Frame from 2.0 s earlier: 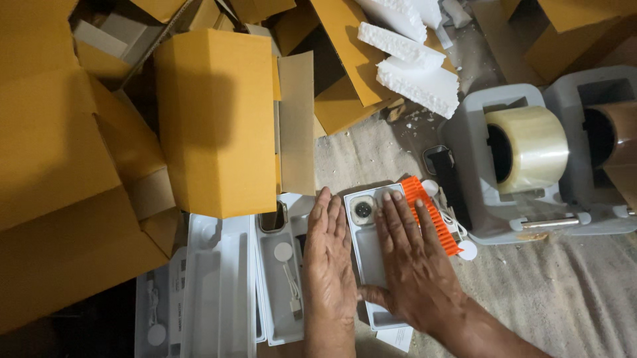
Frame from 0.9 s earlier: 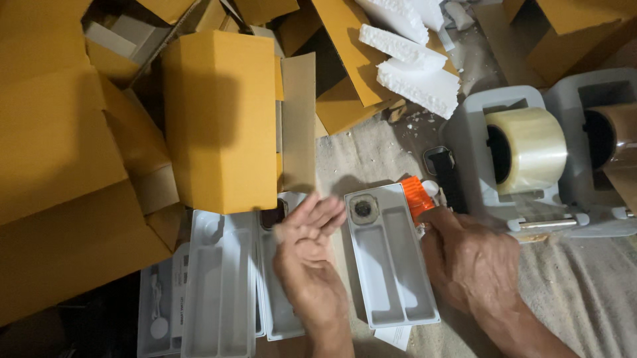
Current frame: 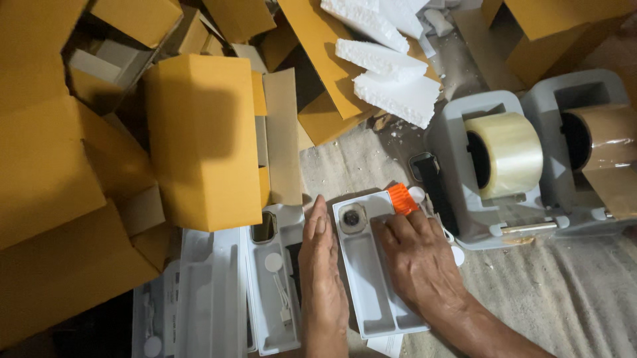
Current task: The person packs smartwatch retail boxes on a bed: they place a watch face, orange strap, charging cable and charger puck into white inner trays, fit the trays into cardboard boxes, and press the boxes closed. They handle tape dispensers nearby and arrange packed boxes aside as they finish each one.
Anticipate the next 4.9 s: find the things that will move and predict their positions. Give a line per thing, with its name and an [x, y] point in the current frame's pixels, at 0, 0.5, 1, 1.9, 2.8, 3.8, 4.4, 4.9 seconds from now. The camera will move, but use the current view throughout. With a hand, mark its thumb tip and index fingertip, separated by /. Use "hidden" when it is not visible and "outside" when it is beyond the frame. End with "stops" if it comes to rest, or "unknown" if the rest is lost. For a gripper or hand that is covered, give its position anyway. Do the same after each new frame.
left hand: [316, 227]/[321, 199] [314, 228]/[318, 200] [309, 229]/[322, 199] [313, 228]/[321, 199] [303, 225]/[316, 198] [298, 231]/[317, 201] [376, 227]/[335, 198] [364, 223]/[334, 195]
right hand: [392, 248]/[379, 219] [379, 247]/[371, 218] [426, 226]/[412, 209] [387, 243]/[374, 220] [404, 245]/[379, 213] [335, 255]/[337, 205] [405, 215]/[406, 199] [378, 226]/[392, 203]

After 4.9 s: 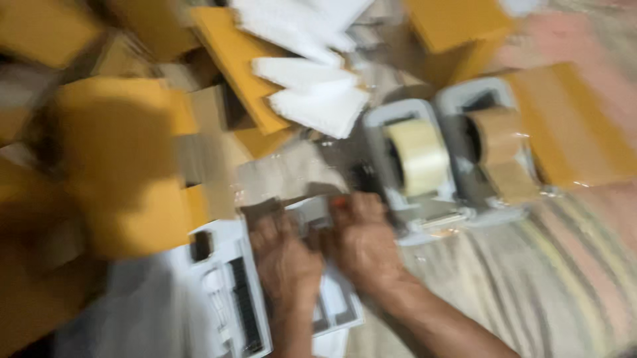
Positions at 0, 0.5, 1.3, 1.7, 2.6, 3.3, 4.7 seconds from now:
orange ribbed watch strap: [339, 202] [339, 202] [339, 202] [339, 202] [339, 202] [353, 221] [406, 263]
black ribbed watch strap: [364, 177] [364, 177] [364, 177] [364, 177] [364, 177] [364, 177] [373, 220]
white instruction leaflet: [330, 344] [330, 344] [324, 350] [322, 346] [344, 332] [471, 249] [485, 275]
left hand: [311, 231]/[280, 206] [308, 224]/[278, 202] [196, 348]/[222, 267] [200, 321]/[253, 265] [318, 245]/[324, 231] [358, 206]/[341, 175] [456, 288]/[399, 242]
right hand: [322, 233]/[332, 209] [339, 223]/[332, 201] [342, 343]/[326, 329] [337, 348]/[322, 323] outside/[354, 355] [450, 280]/[444, 264] [438, 285]/[424, 259]

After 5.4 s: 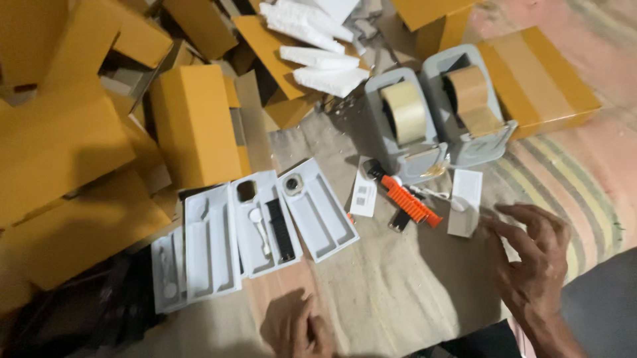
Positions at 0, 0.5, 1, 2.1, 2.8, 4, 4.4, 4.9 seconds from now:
white tray with silver watch face: [318, 210] [318, 210] [318, 210] [336, 251] [360, 265] [359, 289] stops
white charger puck with cable: [448, 200] [441, 189] [386, 229] [401, 241] stops
left hand: [309, 307]/[310, 294] [313, 299]/[316, 289] [320, 302]/[320, 288] [377, 310]/[378, 299] [370, 326]/[339, 303] [323, 291]/[313, 275] [340, 291]/[312, 268] [344, 282]/[318, 259]
right hand: [486, 232]/[486, 222] [442, 195]/[448, 184] [392, 240]/[396, 233] [374, 262]/[381, 241] [395, 258]/[400, 259] [397, 289]/[402, 278] [393, 296]/[397, 287] [392, 295]/[396, 283]

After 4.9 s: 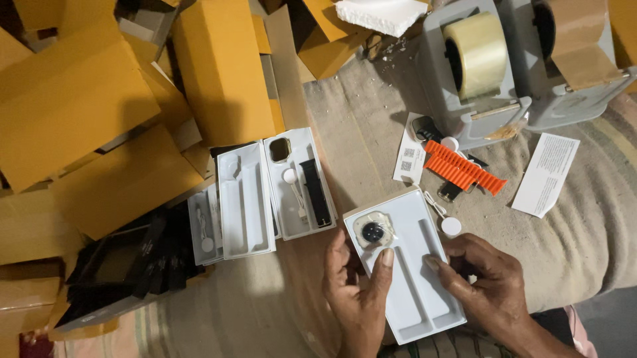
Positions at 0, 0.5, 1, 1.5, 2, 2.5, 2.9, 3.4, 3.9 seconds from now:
white tray with silver watch face: [404, 266] [407, 270] [403, 275] [386, 255] [388, 221] [393, 226] stops
piece of clear tape: hidden hidden hidden hidden hidden hidden [482, 79] [486, 106] [481, 140]
left hand: [385, 252]/[356, 225] [379, 225]/[376, 223] [388, 224]/[377, 216] [373, 257]/[342, 231] [367, 225]/[352, 205] [416, 247]/[408, 230] [464, 57]/[449, 82] [474, 59]/[468, 75] [460, 135]/[465, 144]
right hand: [435, 266]/[441, 254] [438, 270]/[439, 250] [434, 278]/[434, 261] [406, 250]/[411, 239] [420, 226]/[424, 203] [516, 91]/[535, 54] [495, 92]/[523, 43] [514, 102]/[534, 72] [502, 146]/[501, 139]

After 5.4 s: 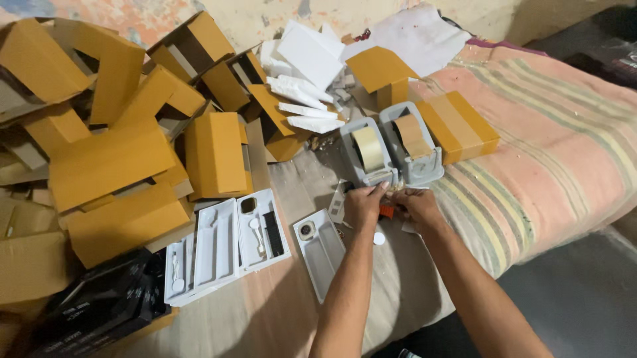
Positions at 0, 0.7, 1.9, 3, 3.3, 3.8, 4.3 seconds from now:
piece of clear tape: [392, 191] [393, 200] [331, 291] [406, 273] [421, 269] [414, 273] [401, 281]
left hand: [393, 171]/[377, 177] [387, 193]/[383, 198] [293, 308]/[315, 282] [332, 323]/[329, 311] [347, 285]/[342, 276] [323, 279]/[322, 268] [312, 291]/[309, 281]
right hand: [375, 180]/[381, 189] [377, 195]/[379, 200] [360, 302]/[351, 298] [421, 273]/[423, 281] [438, 273]/[438, 278] [433, 276]/[433, 281] [420, 282]/[417, 286]

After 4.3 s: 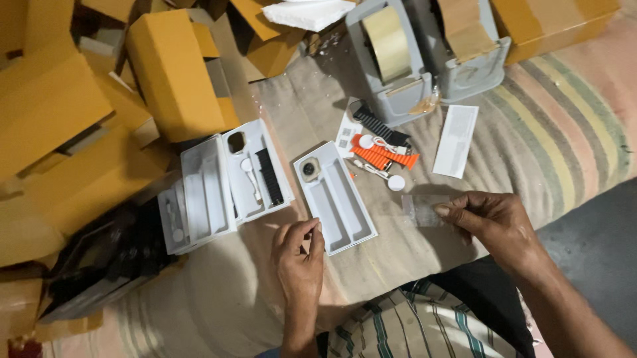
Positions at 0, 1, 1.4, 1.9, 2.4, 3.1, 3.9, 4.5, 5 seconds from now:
white charger puck with cable: [376, 143] [376, 143] [392, 146] [323, 218] [325, 205] [328, 206] [336, 203] stops
piece of clear tape: [424, 211] [426, 221] [426, 219] [435, 211] [441, 209] [355, 201] [340, 201] [336, 205] [337, 207]
left hand: [318, 228]/[315, 219] [350, 141]/[349, 132] [387, 149]/[395, 137] [328, 238]/[322, 231] [333, 231]/[336, 218] [363, 254]/[337, 225] [328, 256]/[316, 232] [343, 251]/[328, 213] [351, 246]/[331, 209]
right hand: [448, 212]/[444, 216] [447, 223]/[442, 224] [447, 221]/[441, 221] [456, 214]/[453, 218] [461, 209]/[458, 212] [362, 198]/[369, 202] [347, 197]/[359, 194] [344, 204]/[357, 199] [345, 204]/[359, 199]

